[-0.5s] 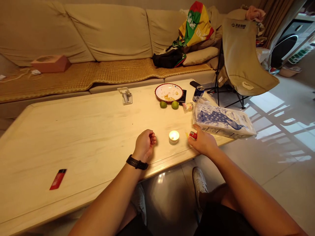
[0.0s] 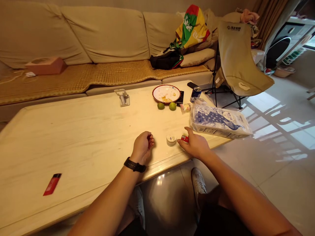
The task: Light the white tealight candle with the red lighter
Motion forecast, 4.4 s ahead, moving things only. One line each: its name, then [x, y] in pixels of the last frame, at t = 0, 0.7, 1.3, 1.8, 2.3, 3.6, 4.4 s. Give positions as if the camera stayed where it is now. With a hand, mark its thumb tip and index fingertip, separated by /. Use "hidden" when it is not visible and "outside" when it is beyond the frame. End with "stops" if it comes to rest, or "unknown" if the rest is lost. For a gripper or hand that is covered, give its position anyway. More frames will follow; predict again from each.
red lighter: [185, 138] [176, 140] [189, 136] [190, 135] [187, 138] [187, 134] [189, 136]
right hand: [180, 140]/[186, 128] [173, 141]/[178, 128] [187, 138]/[190, 126] [188, 137]/[191, 126] [181, 139]/[188, 128] [184, 137]/[189, 124] [186, 137]/[191, 125]

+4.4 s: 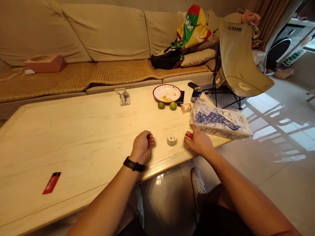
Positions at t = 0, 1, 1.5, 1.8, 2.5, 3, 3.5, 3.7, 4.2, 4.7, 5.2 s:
red lighter: [190, 136] [177, 140] [190, 134] [191, 135] [178, 140] [178, 139] [189, 137] [189, 136] [189, 137] [181, 141] [177, 141]
right hand: [186, 137]/[191, 125] [174, 141]/[178, 130] [188, 137]/[192, 126] [188, 138]/[191, 126] [175, 141]/[179, 130] [173, 141]/[180, 128] [187, 139]/[190, 127] [186, 138]/[190, 127] [186, 139]/[190, 127] [177, 141]/[182, 130] [174, 142]/[177, 131]

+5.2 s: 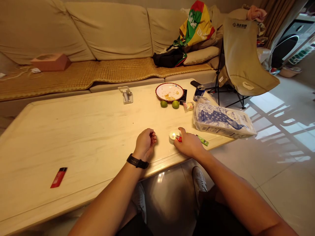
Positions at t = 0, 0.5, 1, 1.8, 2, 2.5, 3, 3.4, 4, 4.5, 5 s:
red lighter: [179, 139] [191, 134] [193, 135] [180, 139] [178, 138] [183, 136] [190, 135] [190, 136] [181, 138] [178, 139] [189, 134]
right hand: [176, 140]/[180, 129] [190, 137]/[192, 125] [190, 137]/[193, 126] [176, 139]/[181, 128] [175, 139]/[180, 128] [179, 139]/[184, 126] [189, 137]/[191, 126] [187, 138]/[191, 127] [176, 139]/[182, 128] [176, 140]/[179, 129] [186, 136]/[190, 124]

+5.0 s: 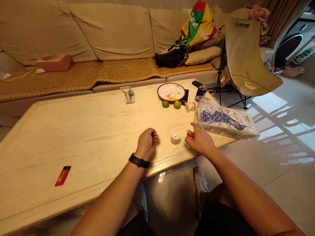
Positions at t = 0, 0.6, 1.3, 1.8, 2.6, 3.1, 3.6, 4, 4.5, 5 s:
red lighter: [190, 134] [193, 135] [193, 135] [187, 137] [184, 136] [193, 134] [192, 135] [192, 135] [192, 135] [187, 137]
right hand: [188, 137]/[192, 124] [191, 137]/[195, 125] [190, 138]/[194, 126] [182, 138]/[188, 128] [180, 138]/[186, 125] [191, 137]/[194, 124] [190, 137]/[193, 125] [190, 137]/[193, 125] [189, 137]/[193, 125] [181, 138]/[188, 128]

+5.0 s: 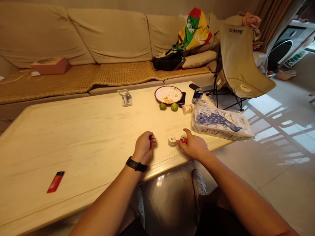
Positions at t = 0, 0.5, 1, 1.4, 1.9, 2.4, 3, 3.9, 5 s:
red lighter: [184, 140] [177, 142] [188, 136] [190, 136] [190, 136] [189, 137] [188, 137] [178, 141] [191, 136]
right hand: [179, 141]/[185, 130] [174, 142]/[179, 131] [186, 139]/[189, 127] [188, 138]/[191, 127] [187, 139]/[191, 128] [185, 139]/[189, 128] [184, 140]/[189, 129] [174, 141]/[179, 131] [189, 138]/[192, 128]

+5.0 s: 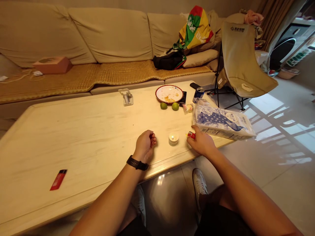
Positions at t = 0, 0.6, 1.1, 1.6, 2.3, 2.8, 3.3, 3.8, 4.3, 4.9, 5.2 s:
red lighter: [192, 135] [190, 136] [187, 137] [178, 140] [187, 137] [191, 137] [190, 137] [190, 137] [189, 137] [182, 140] [181, 140]
right hand: [190, 137]/[192, 127] [188, 138]/[191, 127] [182, 139]/[187, 129] [176, 141]/[180, 129] [184, 139]/[188, 127] [189, 139]/[191, 128] [188, 139]/[191, 129] [187, 139]/[190, 129] [187, 139]/[190, 129] [178, 140]/[182, 130] [177, 141]/[181, 129]

